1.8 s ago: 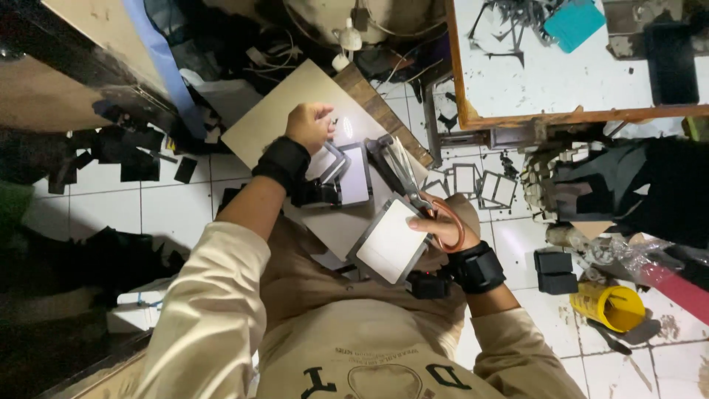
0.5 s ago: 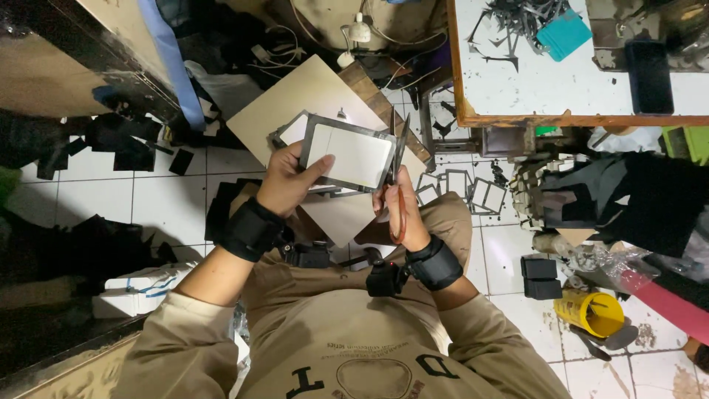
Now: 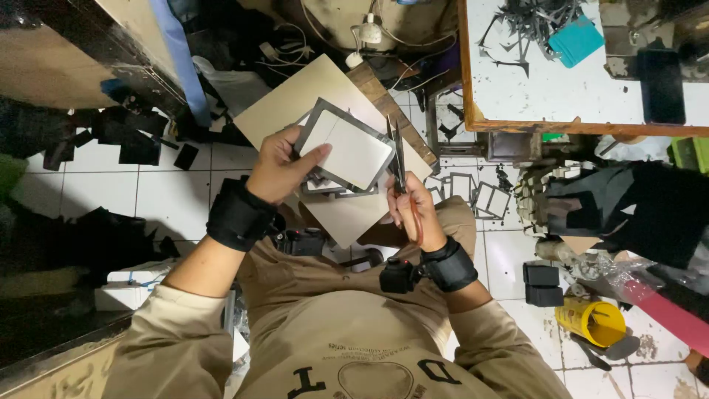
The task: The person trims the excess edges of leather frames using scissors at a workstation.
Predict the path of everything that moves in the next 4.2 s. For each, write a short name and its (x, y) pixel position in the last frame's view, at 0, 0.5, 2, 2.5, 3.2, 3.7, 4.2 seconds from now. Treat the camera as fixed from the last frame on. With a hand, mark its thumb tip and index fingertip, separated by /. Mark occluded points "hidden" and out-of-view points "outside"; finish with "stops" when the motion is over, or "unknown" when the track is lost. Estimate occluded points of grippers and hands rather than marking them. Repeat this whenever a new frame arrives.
orange-handled scissors: (403, 184) (402, 174) (391, 186) (388, 197) (381, 202) (385, 203) (374, 193)
black leather frame with white card: (345, 146) (349, 164) (327, 159) (310, 160) (302, 164) (288, 150) (309, 168)
left hand: (326, 149)/(330, 140) (341, 149)/(343, 142) (318, 161)/(315, 143) (307, 152)/(308, 136) (301, 156)/(306, 143) (288, 145)/(290, 133) (305, 160)/(309, 145)
right hand: (402, 194)/(387, 185) (389, 183)/(383, 179) (393, 195)/(378, 191) (386, 204)/(377, 204) (385, 212)/(366, 208) (386, 211)/(372, 206) (372, 202)/(358, 196)

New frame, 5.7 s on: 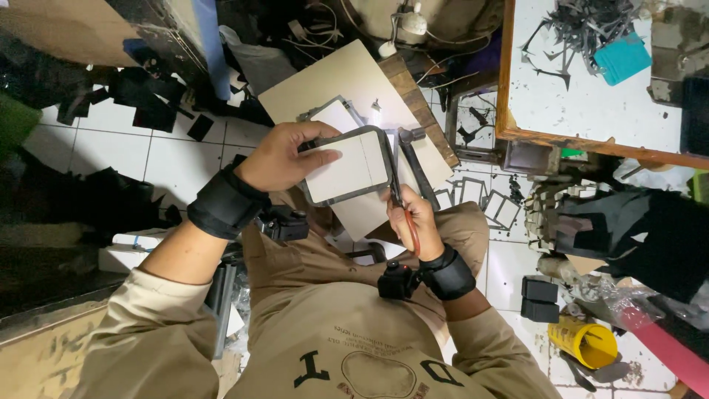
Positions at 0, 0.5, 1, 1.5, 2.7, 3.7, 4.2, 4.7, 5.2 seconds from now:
orange-handled scissors: (399, 196) (412, 188) (422, 191) (398, 202) (426, 201) (417, 189) (418, 183) (421, 181) (427, 160)
black leather frame with white card: (346, 165) (313, 121) (300, 77) (305, 90) stops
black leather frame with white card: (336, 115) (336, 115) (336, 115) (336, 115) (336, 115) (336, 115) (350, 141) (353, 142) (388, 152)
thin black leather offcut: hidden hidden hidden (382, 167) (387, 110) stops
left hand: (337, 157)/(345, 144) (293, 126)/(295, 112) (281, 73)/(269, 54) (384, 171)/(388, 166) (339, 157)/(323, 114) (341, 149)/(311, 111) (334, 135)/(318, 123) (332, 131)/(322, 119) (349, 159)/(352, 148)
right hand: (392, 208)/(383, 201) (405, 196)/(395, 196) (420, 198)/(407, 199) (411, 205)/(384, 207) (445, 203)/(406, 206) (427, 192)/(401, 193) (425, 184)/(402, 187) (424, 182)/(405, 185) (400, 169)/(411, 155)

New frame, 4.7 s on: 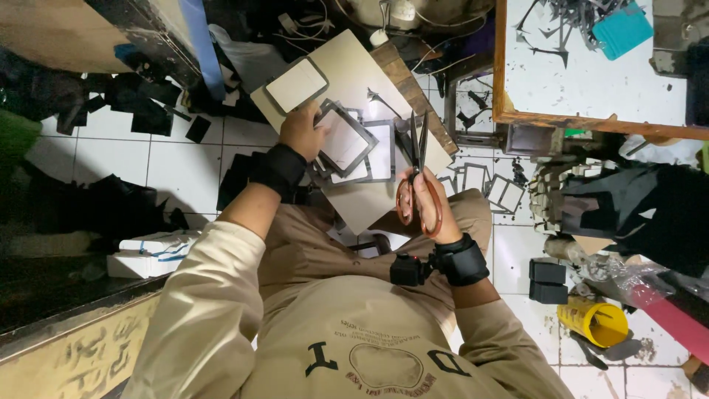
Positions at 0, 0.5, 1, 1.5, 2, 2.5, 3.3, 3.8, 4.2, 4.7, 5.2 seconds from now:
orange-handled scissors: (418, 174) (423, 151) (413, 170) (418, 167) (415, 180) (405, 188) (410, 185) (411, 178) (412, 182) (409, 185) (411, 166)
black leather frame with white card: (343, 139) (375, 150) (411, 133) (422, 129) (391, 116) (358, 113) (396, 139) (393, 154) (384, 148) (359, 141) (368, 154)
left hand: (326, 127)/(316, 115) (342, 155)/(345, 144) (358, 161)/(356, 139) (359, 161)/(356, 140) (344, 132)/(345, 119) (335, 120)/(336, 112) (347, 144)/(348, 131) (343, 148)/(346, 137) (339, 141)/(336, 138) (342, 117)/(335, 109) (356, 147)/(346, 128)
right hand: (420, 174)/(401, 178) (395, 163)/(406, 148) (412, 177)/(399, 154) (413, 174)/(401, 155) (410, 187)/(396, 178) (409, 198)/(387, 188) (403, 189)/(392, 184) (413, 188)/(389, 174) (415, 193)/(393, 179) (405, 197)/(393, 191) (387, 176)/(395, 167)

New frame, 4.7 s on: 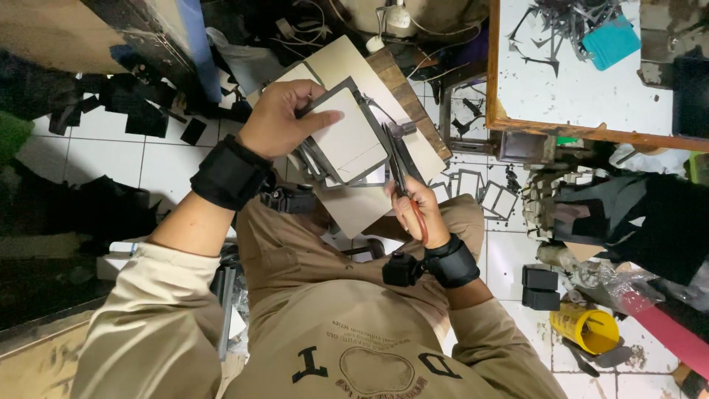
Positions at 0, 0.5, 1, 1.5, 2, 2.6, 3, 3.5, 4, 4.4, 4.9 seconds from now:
orange-handled scissors: (403, 186) (406, 168) (398, 172) (401, 178) (403, 184) (400, 185) (400, 188) (405, 190) (423, 199) stops
black leather frame with white card: (345, 133) (359, 152) (359, 159) (355, 155) (340, 148) (345, 174) (344, 176) (340, 181) (337, 195) (332, 197) (328, 199)
left hand: (336, 118)/(330, 110) (351, 149)/(341, 130) (350, 157)/(347, 147) (346, 153)/(344, 141) (334, 135)/(331, 121) (350, 161)/(355, 152) (350, 163)/(353, 152) (348, 167)/(353, 160) (347, 184)/(349, 175) (343, 187)/(344, 180) (340, 188)/(342, 185)
right hand: (399, 199)/(387, 193) (381, 177)/(389, 169) (391, 178)/(388, 152) (396, 184)/(385, 170) (400, 193)/(388, 189) (395, 199)/(386, 161) (391, 197)/(384, 167) (399, 200)/(392, 193) (415, 218)/(411, 204) stops

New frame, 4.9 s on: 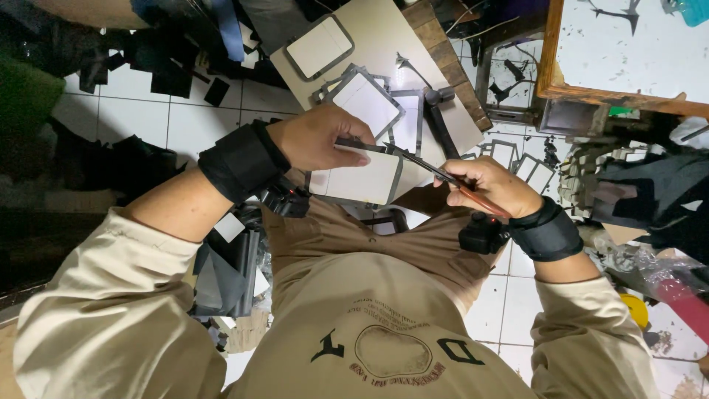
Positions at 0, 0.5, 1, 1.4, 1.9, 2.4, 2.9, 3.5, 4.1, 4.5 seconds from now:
orange-handled scissors: (449, 178) (450, 183) (453, 168) (447, 175) (431, 188) (466, 196) (464, 180) (449, 164) (455, 129) (455, 127)
black leather frame with white card: (354, 175) (353, 178) (328, 95) (316, 59) (324, 52) stops
black leather frame with white card: (366, 101) (366, 101) (366, 101) (366, 101) (366, 101) (366, 101) (366, 101) (388, 88) (474, 56) (459, 99)
left hand: (367, 164)/(367, 159) (364, 168)/(365, 161) (319, 99)/(320, 90) (315, 46)/(291, 17) (410, 157)/(413, 151) (431, 54)/(431, 45) (370, 82)/(360, 69) (362, 115)/(343, 79) (366, 102)/(359, 99) (386, 144)/(381, 97)
right hand: (444, 203)/(439, 184) (442, 205)/(443, 188) (446, 184)/(440, 182) (443, 182)/(432, 184) (455, 201)/(409, 197) (491, 211)/(441, 204) (485, 191)/(442, 188) (465, 170)/(428, 170) (433, 132)/(434, 127) (427, 128)/(448, 115)

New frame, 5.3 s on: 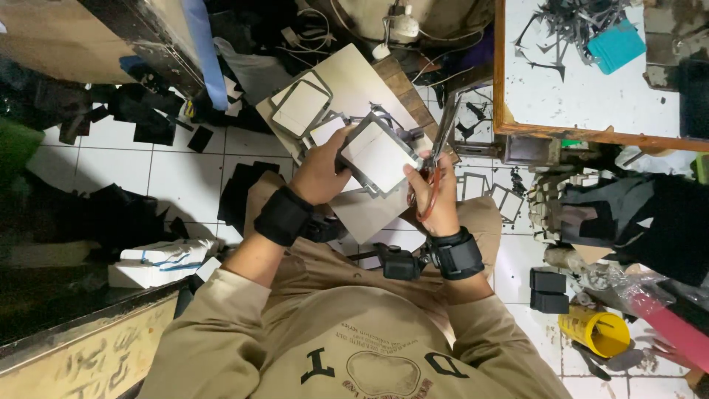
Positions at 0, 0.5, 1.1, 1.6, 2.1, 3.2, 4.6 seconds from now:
orange-handled scissors: (431, 168) (419, 167) (406, 178) (404, 177) (408, 179) (403, 196) (401, 187)
black leather frame with white card: (378, 155) (371, 152) (355, 146) (378, 160) (379, 159) (346, 145) (376, 154)
left hand: (350, 168)/(354, 122) (346, 160)/(341, 139) (347, 141)/(343, 135) (356, 153)/(356, 145) (355, 150)/(353, 141) (336, 138)/(325, 116) (345, 150)/(330, 122)
right hand: (406, 168)/(421, 158) (392, 168)/(408, 159) (401, 178)/(393, 175) (398, 181)/(400, 147) (407, 184)/(391, 172) (402, 199)/(387, 197) (397, 190)/(381, 184)

